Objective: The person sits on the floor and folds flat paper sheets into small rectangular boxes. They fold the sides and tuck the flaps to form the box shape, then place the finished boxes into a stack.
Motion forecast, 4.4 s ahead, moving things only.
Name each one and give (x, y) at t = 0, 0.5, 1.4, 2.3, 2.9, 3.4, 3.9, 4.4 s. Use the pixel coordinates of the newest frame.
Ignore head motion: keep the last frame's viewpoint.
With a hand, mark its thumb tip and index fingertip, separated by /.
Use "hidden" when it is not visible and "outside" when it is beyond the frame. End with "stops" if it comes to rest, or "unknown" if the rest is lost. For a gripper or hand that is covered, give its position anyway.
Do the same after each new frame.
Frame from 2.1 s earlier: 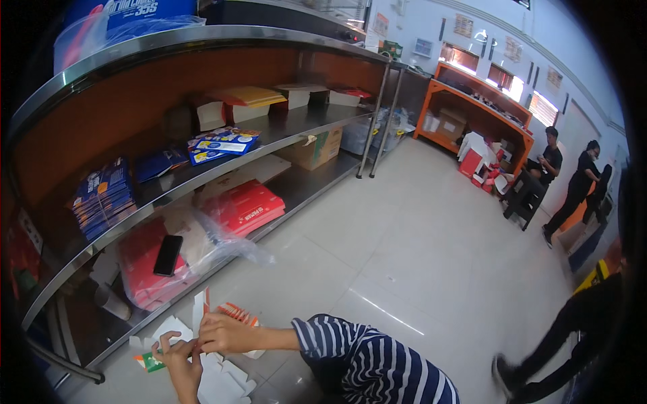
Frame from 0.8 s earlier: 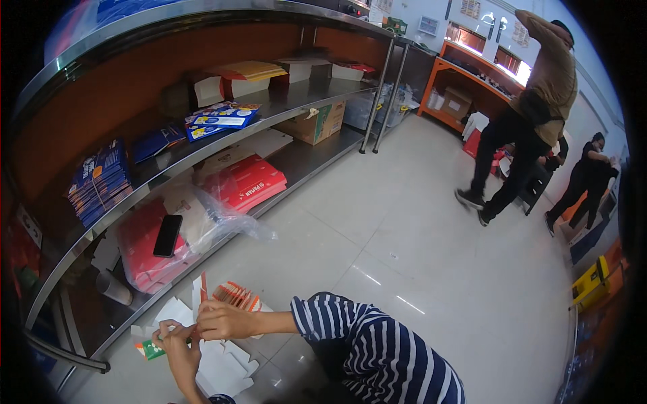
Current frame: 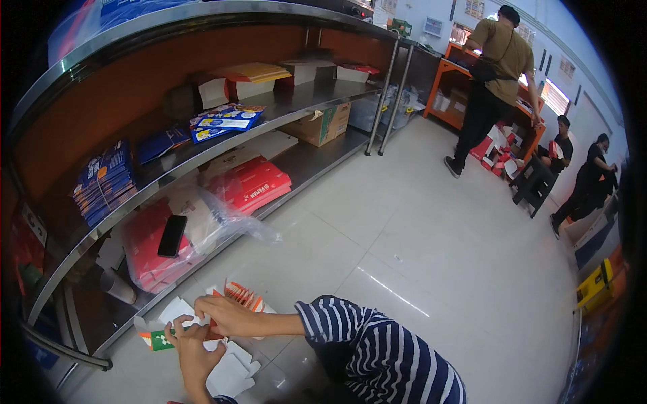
orange, yellow and green paper box: (184, 322) (172, 301) (157, 309) (156, 309) (198, 326) (172, 309) (176, 304) (178, 306)
left hand: (217, 344)/(211, 336) (188, 344)/(178, 336) (178, 329)/(167, 322) (195, 329)/(190, 326) (200, 324)/(195, 315) (204, 327)/(202, 319) (209, 323)/(203, 316) (211, 324)/(205, 316)
right hand: (208, 334)/(201, 319) (200, 312)/(188, 269) (199, 315)/(198, 304) (196, 305)/(191, 290) (206, 293)/(199, 287) (209, 309)/(199, 308) (211, 307)/(203, 307) (218, 319)/(205, 313)

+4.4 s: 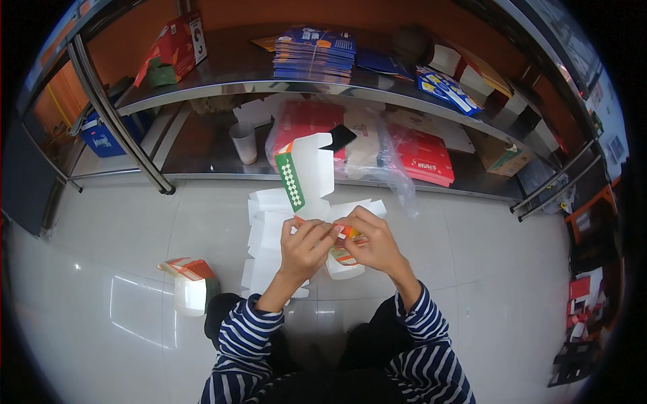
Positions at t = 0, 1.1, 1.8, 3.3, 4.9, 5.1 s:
orange, yellow and green paper box: (317, 202) (315, 205) (339, 215) (324, 187) (344, 218) (341, 217)
left hand: (330, 238)/(334, 229) (261, 189)/(272, 179) (328, 231)/(329, 221) (281, 200)/(281, 204) (333, 244)/(331, 238) (328, 249)/(329, 243)
right hand: (344, 240)/(339, 227) (358, 211)/(358, 198) (349, 242)/(349, 238) (347, 227)/(360, 199) (346, 232)/(344, 228) (344, 234)/(344, 230)

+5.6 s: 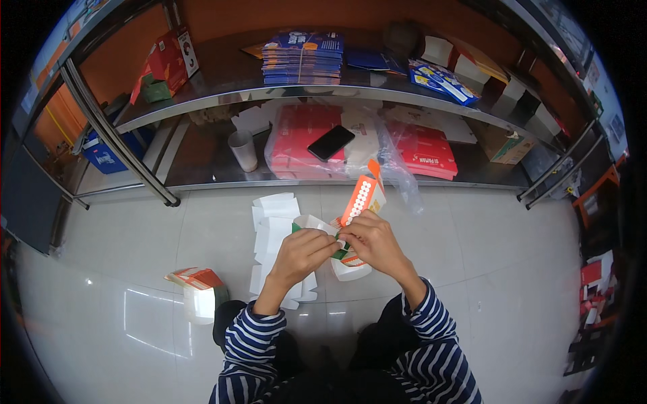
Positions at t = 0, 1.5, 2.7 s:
orange, yellow and green paper box: (344, 222) (346, 223) (315, 230)
left hand: (331, 253)/(337, 244) (337, 242)/(338, 217) (320, 222)/(317, 211)
right hand: (348, 239)/(343, 235) (347, 248)/(343, 232) (327, 261)/(318, 253)

